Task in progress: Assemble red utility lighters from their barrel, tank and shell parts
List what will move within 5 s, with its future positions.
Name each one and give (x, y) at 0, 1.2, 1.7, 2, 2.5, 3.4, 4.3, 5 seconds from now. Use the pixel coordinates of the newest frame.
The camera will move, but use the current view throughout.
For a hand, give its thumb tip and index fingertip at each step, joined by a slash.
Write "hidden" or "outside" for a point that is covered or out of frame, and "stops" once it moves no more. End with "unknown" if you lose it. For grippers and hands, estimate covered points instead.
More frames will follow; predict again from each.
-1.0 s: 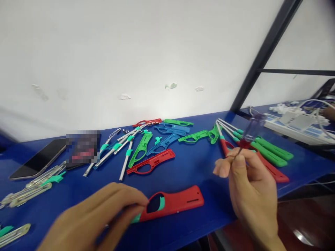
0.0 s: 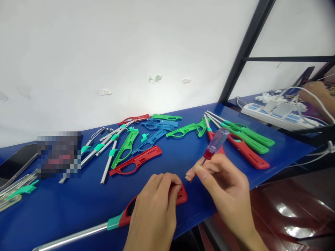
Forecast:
screwdriver with clear purple handle: (211, 150) (210, 167) (207, 168) (204, 168) (192, 164) (187, 168) (192, 168) (181, 177)
left hand: (170, 183)/(180, 189) (171, 190)/(178, 170) (174, 187)/(181, 168) (175, 187)/(182, 168) (176, 187)/(185, 170) (170, 189)/(182, 175) (191, 173)/(193, 166) (180, 189)/(190, 188)
right hand: (195, 166)/(197, 172) (188, 175)/(188, 180) (188, 177)/(189, 181) (186, 178)/(188, 181) (183, 177)/(187, 179) (179, 178)/(187, 185) (213, 169)/(196, 150) (190, 169)/(168, 168)

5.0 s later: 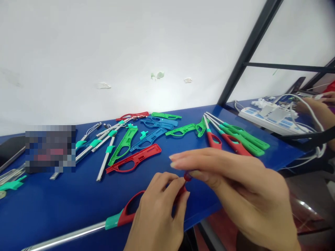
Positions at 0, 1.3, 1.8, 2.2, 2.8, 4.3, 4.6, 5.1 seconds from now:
screwdriver with clear purple handle: (188, 176) (189, 175) (191, 173) (192, 174) (194, 175) (185, 181) (186, 181) (183, 182)
left hand: (181, 188)/(190, 188) (178, 192)/(189, 174) (178, 192)/(189, 173) (179, 193)/(188, 171) (178, 195)/(188, 167) (177, 193)/(187, 177) (177, 193)/(187, 180) (176, 194)/(187, 182)
right hand: (196, 169)/(176, 166) (193, 175)/(171, 158) (194, 175)/(173, 155) (195, 168)/(178, 154) (201, 172)/(187, 163) (188, 177)/(175, 165) (191, 173)/(185, 173) (192, 176)/(183, 183)

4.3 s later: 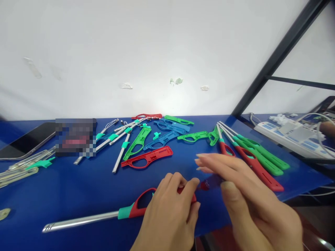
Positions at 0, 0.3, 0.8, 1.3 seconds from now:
right hand: (209, 181)/(199, 167) (212, 178)/(209, 176) (213, 181)/(207, 185) (214, 182)/(207, 174)

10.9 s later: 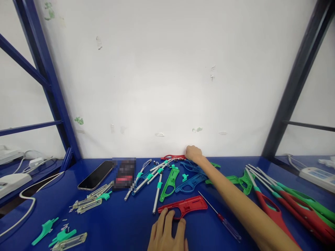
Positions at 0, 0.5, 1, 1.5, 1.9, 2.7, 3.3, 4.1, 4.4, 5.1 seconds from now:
red lighter shell half: hidden hidden (186, 209) (186, 206) (193, 215) (193, 216) (191, 217) (192, 220) stops
metal barrel with teal collar and wires: hidden hidden hidden hidden hidden (160, 167) (161, 145) (156, 194) (153, 204) (138, 193)

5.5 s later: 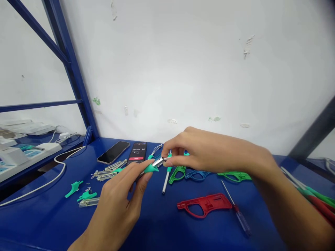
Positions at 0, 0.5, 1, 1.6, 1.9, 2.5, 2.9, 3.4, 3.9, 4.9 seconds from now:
red lighter shell half: (205, 205) (205, 205) (205, 205) (205, 205) (205, 205) (199, 204) (197, 204) (198, 204) (196, 205) (196, 212)
metal barrel with teal collar and wires: (148, 169) (147, 170) (147, 176) (165, 201) (168, 204) (168, 207) (170, 206) (174, 205) (173, 206) (154, 203)
left hand: (150, 173)/(155, 162) (146, 172)/(155, 161) (152, 177)/(155, 169) (169, 197)/(171, 208) (180, 206)/(179, 207) (169, 205)/(176, 213) (170, 204)/(178, 213) (170, 201)/(177, 211) (165, 203)/(175, 211) (162, 199)/(164, 211)
right hand: (165, 164)/(168, 166) (162, 165)/(170, 169) (166, 170)/(174, 177) (184, 197)/(188, 203) (186, 198)/(188, 201) (190, 215)/(189, 208) (189, 218)/(189, 209) (190, 217)/(191, 211) (187, 219)/(186, 211) (205, 235)/(195, 200)

